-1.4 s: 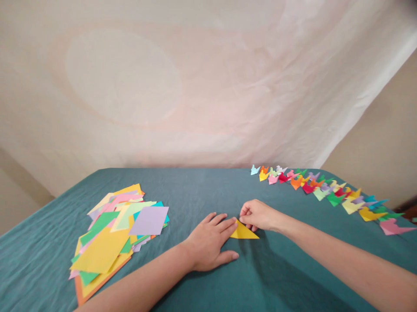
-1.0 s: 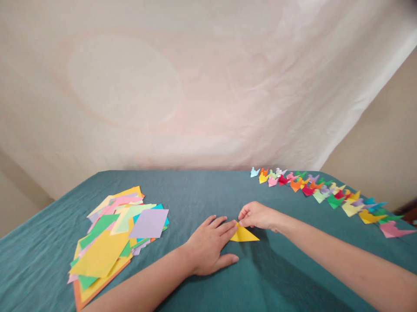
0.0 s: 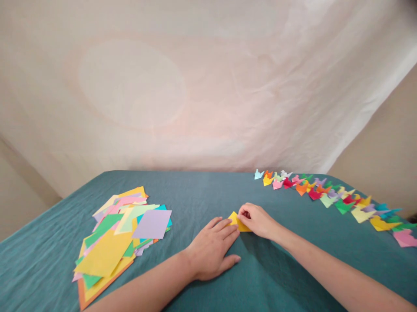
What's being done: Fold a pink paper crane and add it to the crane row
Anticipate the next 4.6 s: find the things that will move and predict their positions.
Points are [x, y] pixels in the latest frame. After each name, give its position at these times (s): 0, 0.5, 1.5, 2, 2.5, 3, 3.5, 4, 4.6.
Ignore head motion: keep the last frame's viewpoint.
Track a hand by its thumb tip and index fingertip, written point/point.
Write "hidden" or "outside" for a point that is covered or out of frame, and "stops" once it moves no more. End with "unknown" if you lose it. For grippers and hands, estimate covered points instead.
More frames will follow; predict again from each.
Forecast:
left hand: [242, 261]/[243, 235] [242, 261]/[244, 234] [243, 261]/[246, 232] [244, 259]/[246, 232] [240, 251]/[237, 233] [231, 244]/[225, 233] [215, 232]/[218, 234] [232, 250]/[238, 232] [233, 249]/[235, 232]
right hand: [241, 216]/[241, 220] [243, 216]/[243, 219] [250, 238]/[240, 232] [250, 237]/[241, 232] [250, 236]/[242, 232] [249, 236]/[242, 233] [250, 238]/[242, 234] [250, 236]/[240, 231] [262, 238]/[257, 238]

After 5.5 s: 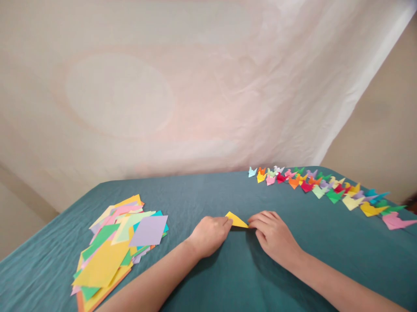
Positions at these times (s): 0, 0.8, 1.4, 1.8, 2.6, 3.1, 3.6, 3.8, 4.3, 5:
small yellow origami paper: [235, 221] [238, 219] [237, 222] [238, 222] [238, 220] [239, 221] [233, 222] [233, 222] [233, 222] [233, 230]
left hand: [226, 229]/[231, 227] [235, 224]/[233, 209] [243, 243]/[240, 211] [240, 238]/[239, 209] [239, 232]/[239, 210] [236, 225]/[240, 210] [227, 213]/[231, 205] [228, 215]/[229, 205] [227, 216]/[227, 206] [224, 224]/[233, 218]
right hand: [261, 226]/[250, 230] [250, 220]/[249, 212] [250, 223]/[248, 222] [249, 223]/[246, 222] [252, 222]/[247, 217] [251, 225]/[241, 223] [251, 226]/[240, 223] [250, 226]/[241, 224] [245, 241]/[239, 222] [249, 234]/[239, 233]

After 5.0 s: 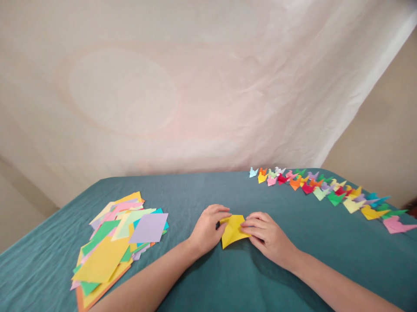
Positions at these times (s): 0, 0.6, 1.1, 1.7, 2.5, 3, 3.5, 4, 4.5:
small yellow origami paper: [233, 230] [233, 225] [234, 223] [234, 220] [232, 224] stops
left hand: [225, 223]/[234, 217] [227, 219]/[229, 231] [227, 220]/[224, 231] [251, 265]/[244, 226] [247, 261]/[243, 229] [246, 260]/[243, 229] unknown
right hand: [250, 234]/[240, 233] [247, 231]/[242, 234] [243, 219]/[246, 227] [244, 220]/[247, 228] [244, 222]/[239, 220] [244, 222]/[242, 222] stops

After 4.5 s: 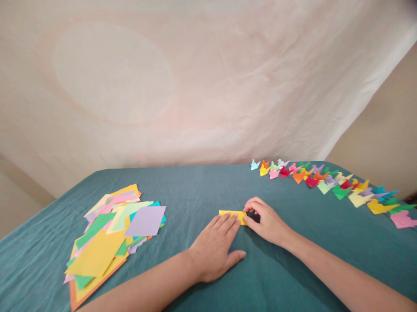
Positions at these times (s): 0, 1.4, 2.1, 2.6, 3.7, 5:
right hand: [248, 216]/[245, 214] [248, 216]/[245, 214] [249, 216]/[246, 215] [247, 217]/[238, 213] [243, 231]/[234, 226] [247, 228]/[239, 226]

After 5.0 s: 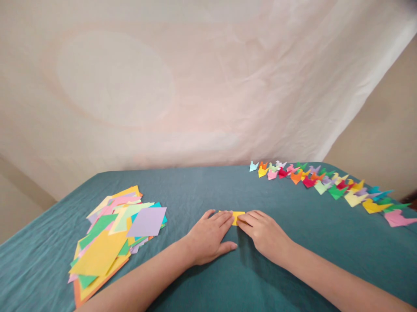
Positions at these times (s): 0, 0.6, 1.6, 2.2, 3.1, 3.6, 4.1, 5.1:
left hand: [237, 247]/[238, 219] [234, 248]/[240, 225] [229, 242]/[221, 231] [231, 239]/[230, 229] [225, 228]/[218, 231] [227, 225]/[229, 212] [225, 224]/[231, 210] [223, 223]/[228, 220]
right hand: [245, 228]/[238, 226] [246, 228]/[237, 225] [246, 228]/[239, 227] [243, 233]/[234, 226] [256, 222]/[251, 231] [242, 222]/[238, 209] [240, 223]/[237, 212] [243, 219]/[237, 217]

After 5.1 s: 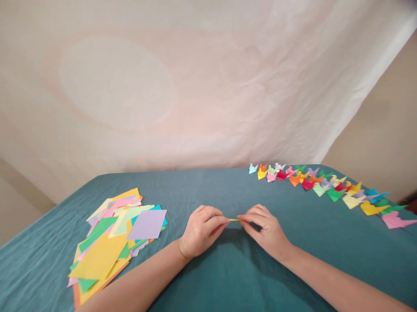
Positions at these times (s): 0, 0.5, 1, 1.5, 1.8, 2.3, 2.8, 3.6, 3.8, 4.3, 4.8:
left hand: [224, 225]/[229, 222] [225, 222]/[228, 212] [225, 222]/[230, 215] [226, 223]/[229, 223] [227, 226]/[231, 227] [225, 224]/[229, 224] [231, 236]/[232, 236] [223, 217]/[226, 209] [232, 234]/[238, 221] [244, 268]/[244, 226] unknown
right hand: [244, 222]/[237, 220] [243, 223]/[237, 216] [244, 221]/[238, 214] [243, 226]/[237, 217] [251, 228]/[236, 224] [247, 226]/[238, 228] [250, 225]/[241, 227] [244, 213]/[242, 219] [241, 213]/[240, 219] [242, 214]/[239, 217] [238, 211]/[237, 216]

